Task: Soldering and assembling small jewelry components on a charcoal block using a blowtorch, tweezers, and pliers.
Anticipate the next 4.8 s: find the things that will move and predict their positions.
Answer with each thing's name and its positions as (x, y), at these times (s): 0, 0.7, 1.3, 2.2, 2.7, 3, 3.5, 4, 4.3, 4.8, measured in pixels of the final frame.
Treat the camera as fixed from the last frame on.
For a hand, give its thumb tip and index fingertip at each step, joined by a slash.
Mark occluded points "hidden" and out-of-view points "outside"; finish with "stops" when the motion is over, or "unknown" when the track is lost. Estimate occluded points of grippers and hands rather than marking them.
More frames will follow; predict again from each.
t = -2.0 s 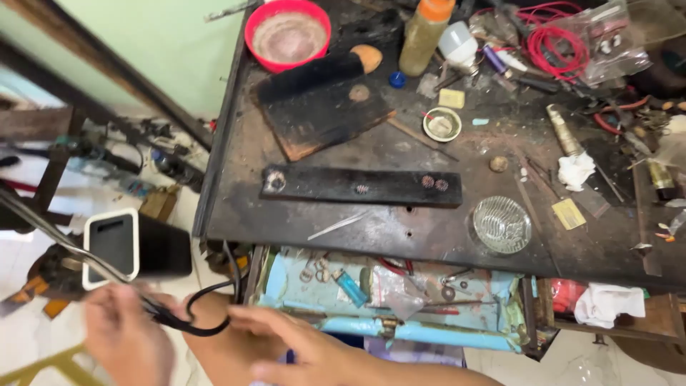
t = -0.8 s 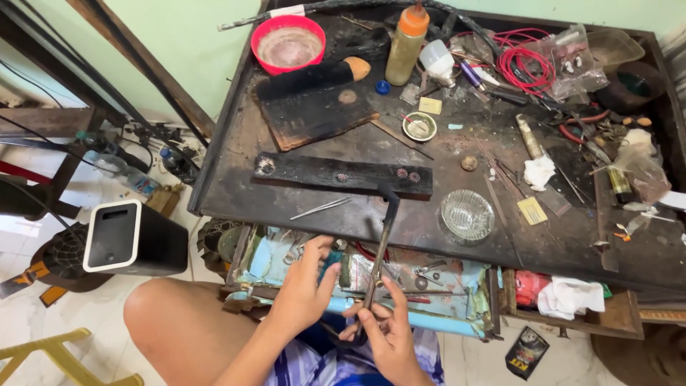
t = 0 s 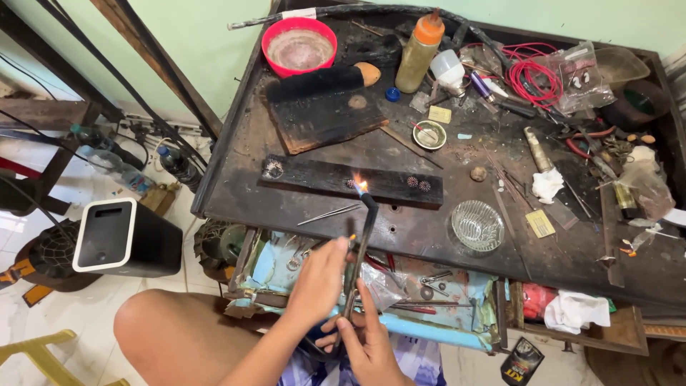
blowtorch with bent nozzle: (357, 268) (306, 249) (318, 249) stops
metal tweezers: (329, 214) (329, 214) (359, 247) (401, 193) (375, 200) (378, 202) (372, 200) stops
blue lighter: (350, 250) (334, 270) (321, 285) stops
left hand: (341, 237)/(347, 271) (295, 296)/(298, 281) (308, 295)/(311, 282) (307, 292)/(306, 282) (305, 288)/(307, 278) (307, 290)/(309, 280) (305, 288)/(308, 277) (304, 289)/(305, 279) stops
right hand: (341, 322)/(361, 279) (311, 268)/(316, 224) (339, 276)/(341, 276) (407, 208)/(406, 205) (391, 215)/(390, 207) (391, 215)/(390, 207) (387, 213)/(386, 206) stops

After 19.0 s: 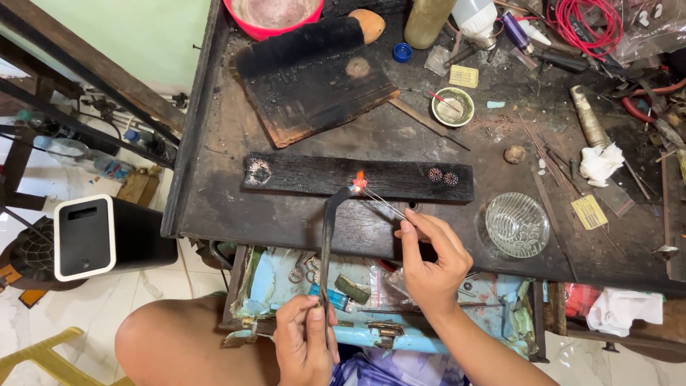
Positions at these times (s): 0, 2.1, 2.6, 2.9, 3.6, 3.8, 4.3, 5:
blowtorch with bent nozzle: (326, 253) (81, 285) (161, 97) (177, 112) hidden hidden hidden hidden
metal tweezers: (387, 205) (387, 214) (387, 222) (362, 236) (346, 274) (346, 249) (314, 183) (320, 183)
left hand: (314, 313)/(317, 300) (84, 303)/(67, 292) (139, 129)/(153, 131) (158, 156)/(167, 157) (359, 301)/(366, 291) (346, 252)/(357, 253) (287, 183)/(296, 184) (295, 182)/(303, 186)
right hand: (407, 223)/(406, 214) (409, 233)/(408, 224) (405, 237)/(410, 234) (379, 254)/(387, 256) (359, 296)/(368, 295) (353, 287)/(355, 283) (342, 300)/(348, 292) (346, 297)/(351, 292)

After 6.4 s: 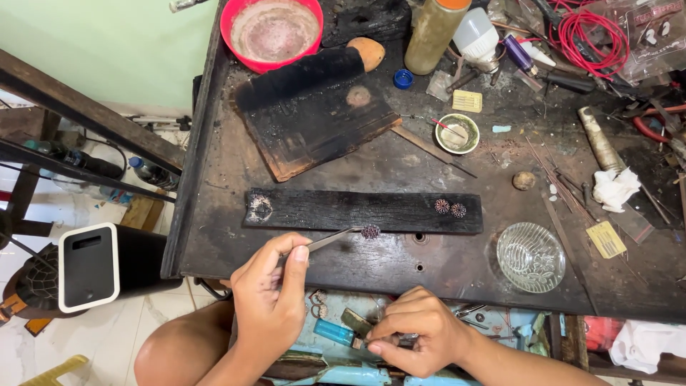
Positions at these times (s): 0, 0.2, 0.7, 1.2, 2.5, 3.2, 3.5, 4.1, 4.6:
metal tweezers: (322, 242) (316, 236) (255, 220) (264, 219) (314, 256) (294, 261) stops
small beaded jewelry piece: (370, 232) (361, 225) (300, 197) (301, 206) stops
blue-lined workbench drawer: (388, 338) (388, 338) (388, 338) (388, 338) (388, 338) (402, 350) (400, 377) outside outside
small clear plastic bag: (411, 335) (411, 335) (411, 335) (411, 335) (411, 335) (411, 335) (411, 335) (419, 376) (417, 376)
left hand: (300, 252)/(311, 247) (291, 244)/(303, 240) (240, 226)/(253, 225) (245, 226)/(256, 219) (288, 265)/(294, 262) outside outside outside (300, 335)/(297, 337)
right hand: (368, 344)/(370, 340) (369, 343)/(370, 342) (369, 346)/(373, 345) (376, 351)/(379, 351) outside outside/(435, 383) outside (411, 344)/(416, 362) (413, 351)/(422, 374)

